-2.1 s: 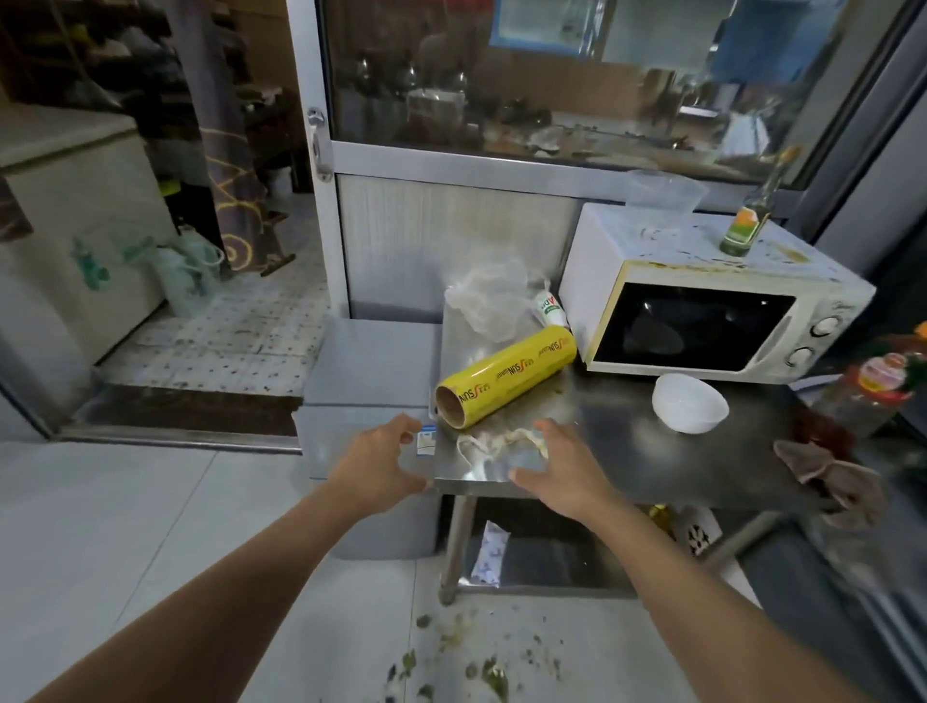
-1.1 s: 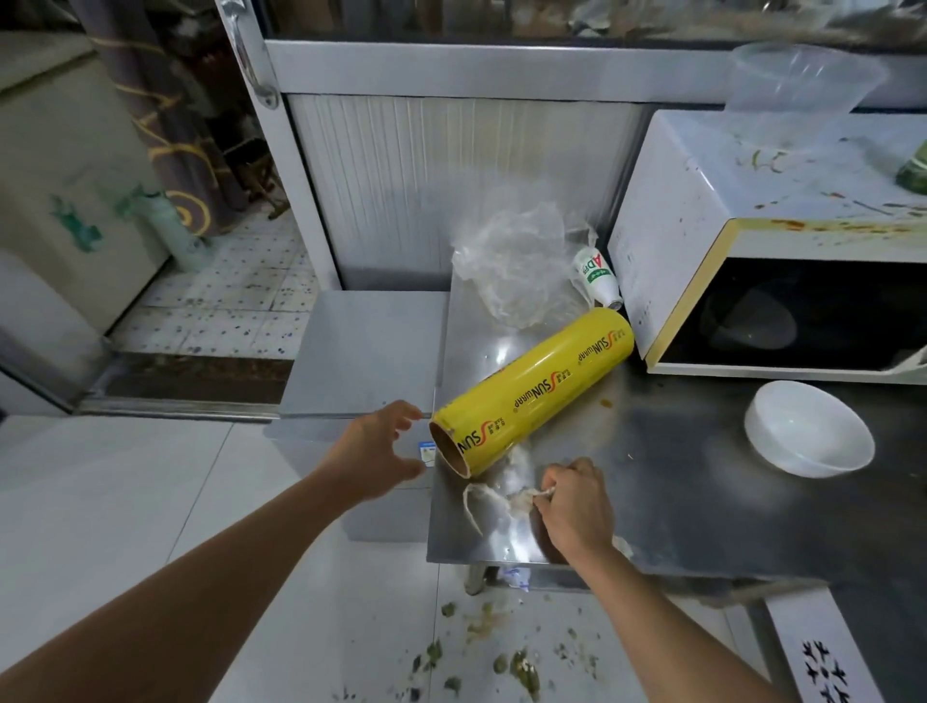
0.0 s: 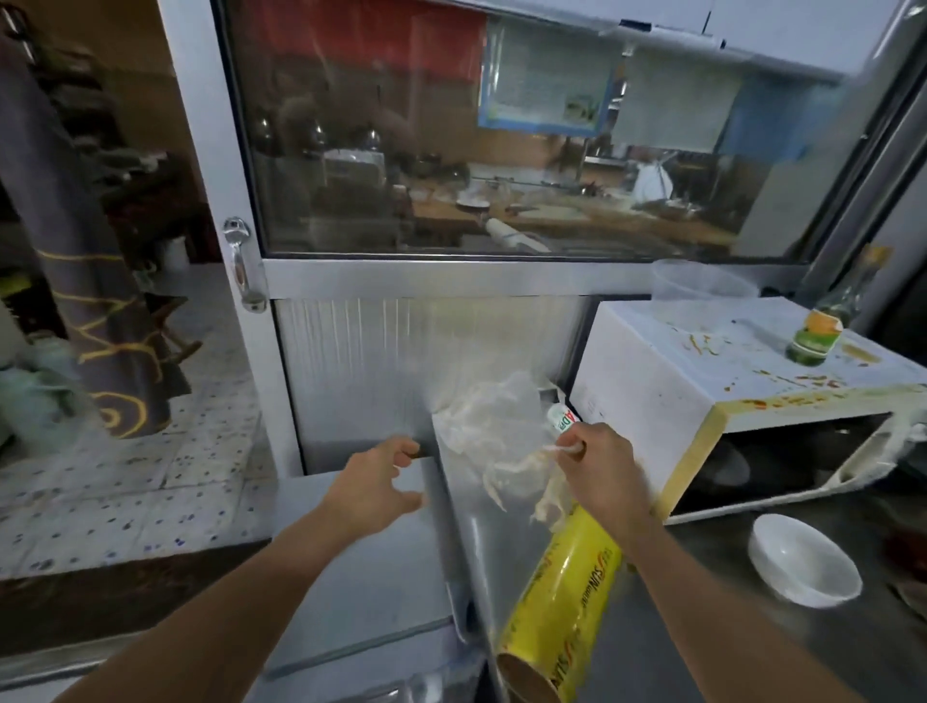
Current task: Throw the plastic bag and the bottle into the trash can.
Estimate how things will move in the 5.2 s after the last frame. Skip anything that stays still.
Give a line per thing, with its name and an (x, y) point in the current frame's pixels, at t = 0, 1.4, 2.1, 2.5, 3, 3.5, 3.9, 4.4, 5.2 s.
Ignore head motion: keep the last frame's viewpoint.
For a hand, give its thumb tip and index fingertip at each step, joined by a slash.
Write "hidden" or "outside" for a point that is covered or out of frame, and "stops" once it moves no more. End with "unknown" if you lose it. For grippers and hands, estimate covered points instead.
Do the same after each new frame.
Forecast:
crumpled whitish plastic scrap: (533, 475) (484, 428) (485, 428) hidden hidden hidden hidden hidden hidden
clear plastic bag: (490, 420) (501, 442) (499, 441) (506, 440) (516, 445) (511, 435) (512, 431) (508, 433) (509, 422)
left hand: (424, 492)/(416, 442) (461, 450)/(463, 416) (468, 453)/(461, 387) (483, 452)/(479, 405) (489, 448)/(488, 431) (475, 419)/(475, 405) (476, 412)/(477, 397) (477, 410)/(476, 402) (472, 403)/(475, 383)
right hand: (567, 447)/(562, 452) (515, 436)/(504, 425) (479, 475)/(510, 415) (494, 449)/(506, 421) (502, 445)/(513, 424) (536, 435)/(560, 411) (556, 427)/(576, 407) (558, 435)/(575, 411) (551, 412)/(566, 380)

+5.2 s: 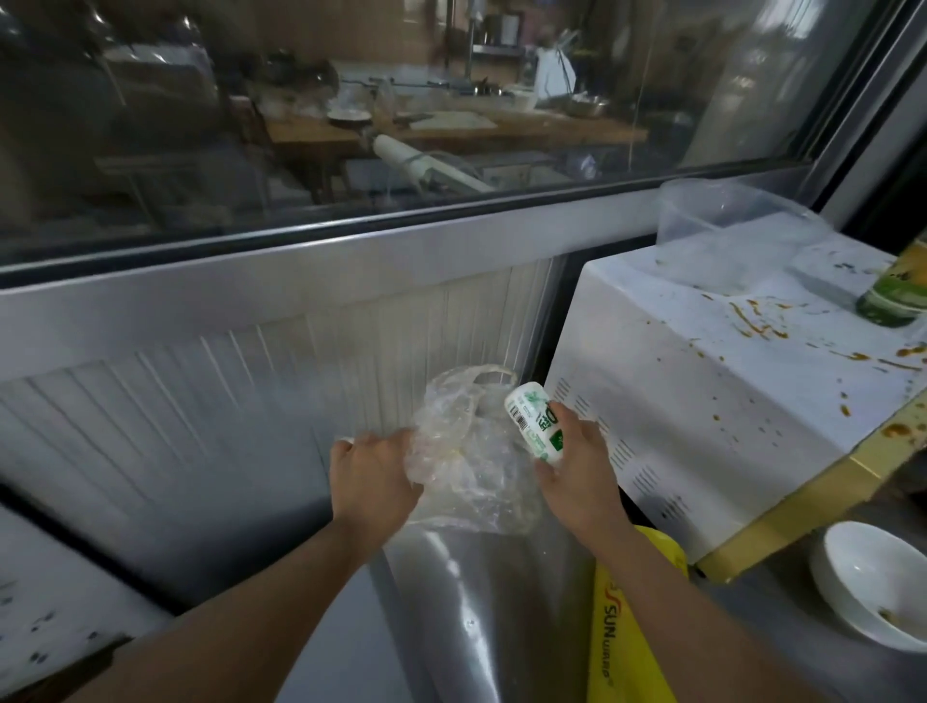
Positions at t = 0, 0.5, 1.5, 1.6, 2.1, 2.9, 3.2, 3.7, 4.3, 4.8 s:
clear plastic bag: (471, 455) (465, 487) hidden hidden hidden hidden hidden hidden hidden hidden
small white drink bottle with green label: (537, 423) (567, 442) hidden hidden hidden hidden hidden hidden hidden hidden
left hand: (417, 467)/(414, 430) (393, 492)/(390, 468) unknown
right hand: (541, 455)/(553, 398) (569, 501)/(595, 415) unknown

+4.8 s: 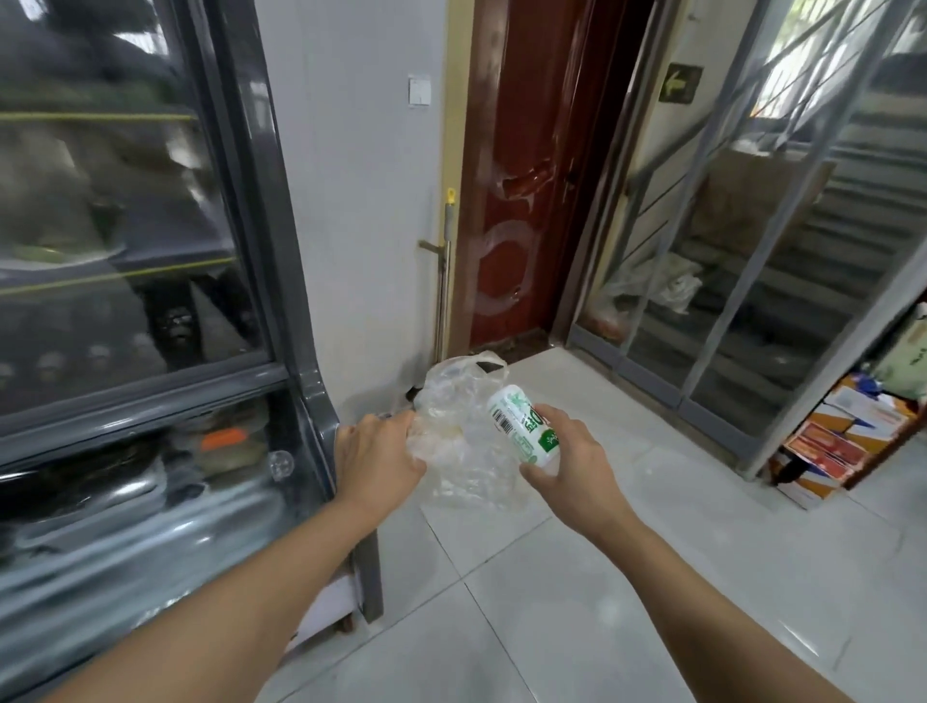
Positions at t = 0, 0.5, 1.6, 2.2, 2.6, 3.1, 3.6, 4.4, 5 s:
clear plastic bag: (463, 435) (463, 348) (392, 321) (393, 366) (389, 407) (397, 431) (399, 436) (397, 447) (397, 447)
small white drink bottle with green label: (524, 426) (507, 325) (420, 295) (411, 333) (411, 372) (413, 397) (413, 405) (394, 441) (401, 438)
left hand: (416, 454)/(417, 429) (437, 351)/(434, 338) (374, 318)/(369, 315) (383, 362)/(376, 359) (378, 403)/(373, 400) (390, 428)/(386, 425) (402, 434)/(391, 429) (390, 439)/(374, 433) (390, 398)/(375, 391)
right hand: (523, 460)/(532, 401) (511, 341)/(513, 303) (426, 302)/(418, 283) (418, 336)/(408, 325) (417, 375)/(408, 365) (417, 400)/(410, 390) (417, 409)/(409, 399) (400, 445)/(397, 434) (403, 396)/(396, 383)

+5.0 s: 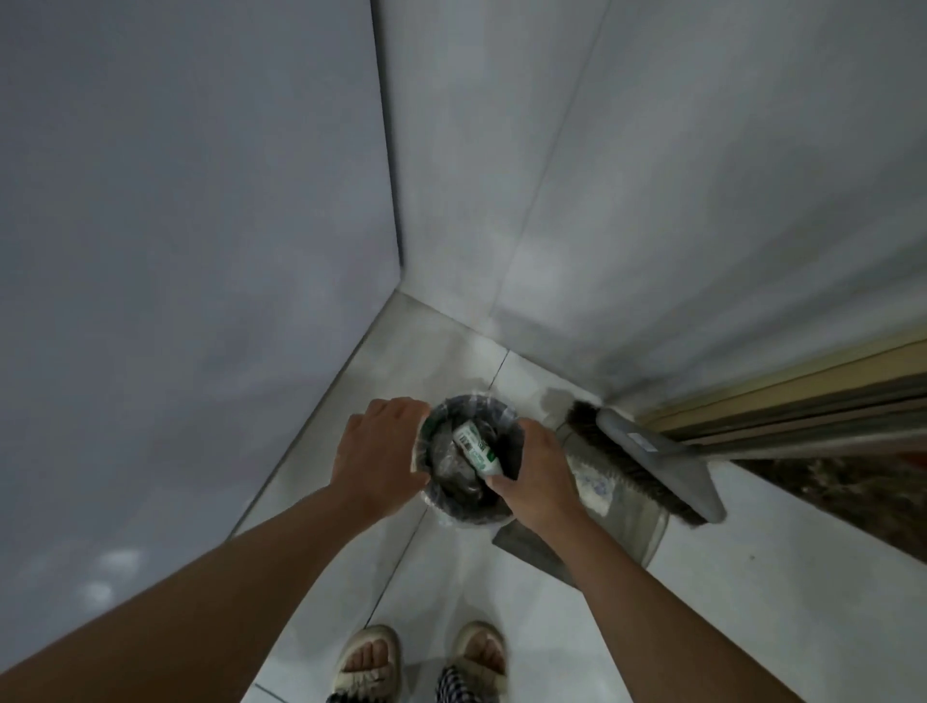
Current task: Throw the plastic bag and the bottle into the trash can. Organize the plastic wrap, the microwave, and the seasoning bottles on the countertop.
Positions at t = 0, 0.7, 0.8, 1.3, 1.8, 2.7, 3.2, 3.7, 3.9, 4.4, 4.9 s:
right hand: (485, 470)/(520, 413) (516, 493)/(715, 56) unknown

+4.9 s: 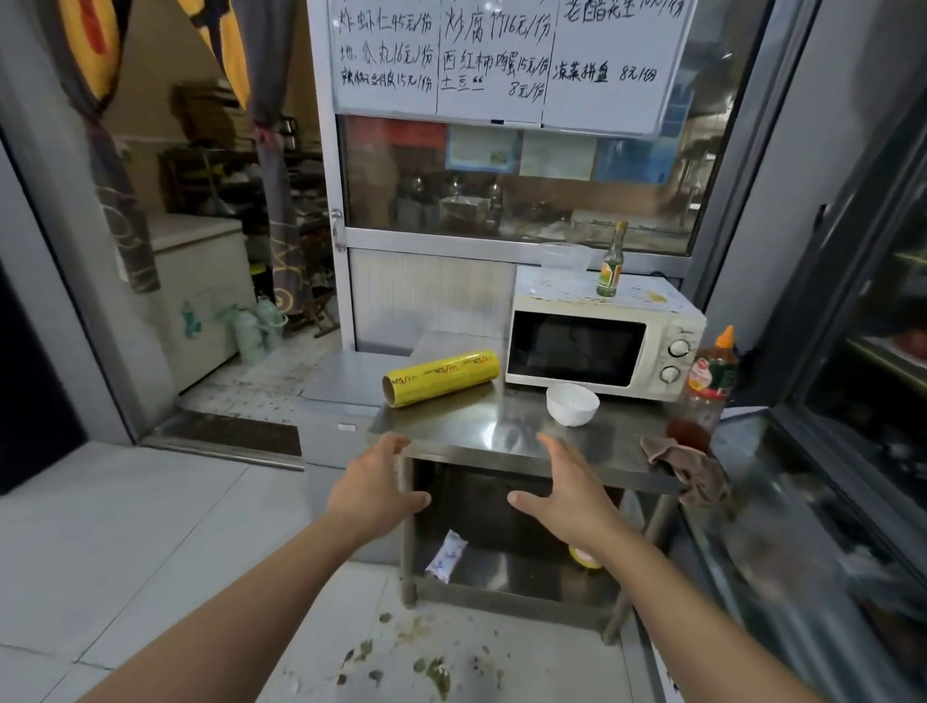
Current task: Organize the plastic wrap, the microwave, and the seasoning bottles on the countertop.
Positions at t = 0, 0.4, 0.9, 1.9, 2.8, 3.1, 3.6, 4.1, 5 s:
yellow roll of plastic wrap: (442, 378) (442, 378) (442, 378) (435, 376) (436, 351) (443, 324) (468, 319) (483, 323) (487, 317)
left hand: (430, 493)/(408, 437) (355, 415)/(346, 373) (352, 375)/(349, 346) (383, 382)/(401, 363) (400, 330)/(410, 323) (420, 294)/(428, 291) (457, 280)/(468, 267) (476, 292)/(493, 264) (475, 304)/(491, 289)
right hand: (507, 488)/(537, 426) (418, 417)/(448, 375) (398, 376)/(423, 349) (382, 394)/(419, 371) (391, 357)/(427, 325) (409, 317)/(433, 288) (458, 289)/(474, 269) (483, 283)/(502, 273) (476, 273)/(505, 256)

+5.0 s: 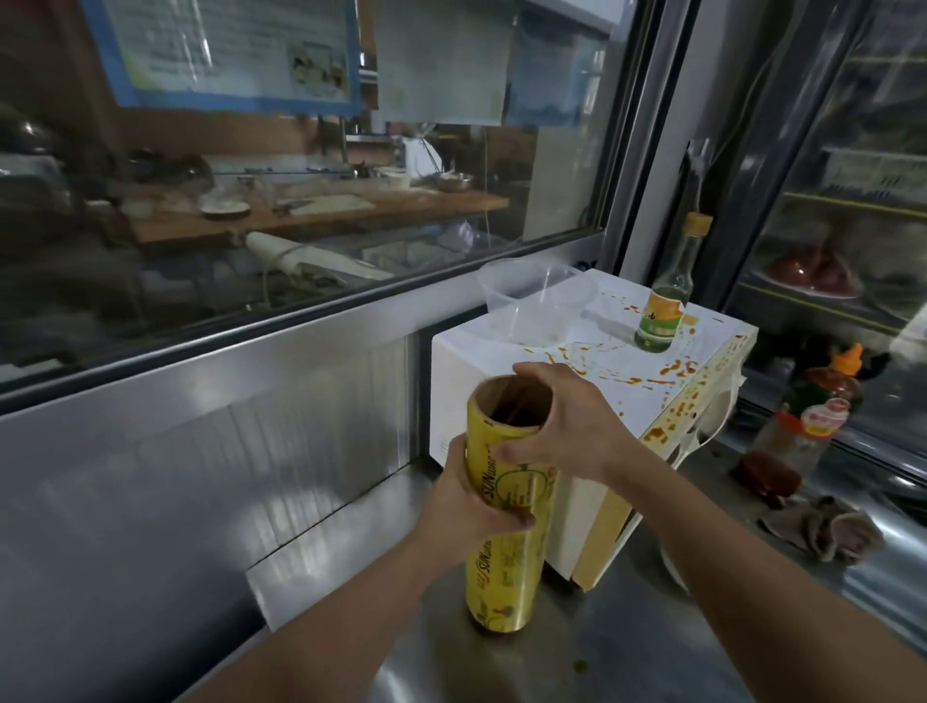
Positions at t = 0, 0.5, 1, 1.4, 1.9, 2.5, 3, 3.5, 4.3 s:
yellow roll of plastic wrap: (508, 510) (418, 432) (414, 418) stops
left hand: (532, 530)/(492, 445) (434, 441)/(400, 376) (432, 423)/(395, 374) (433, 417)/(396, 377) (426, 424)/(375, 382) (447, 490)/(399, 408) (608, 674)/(533, 514) outside/(850, 578) outside
right hand: (493, 450)/(511, 359) (393, 378)/(415, 313) (393, 367)/(419, 304) (402, 380)/(426, 306) (423, 387)/(442, 309) (504, 499)/(546, 381) outside/(817, 568) outside outside

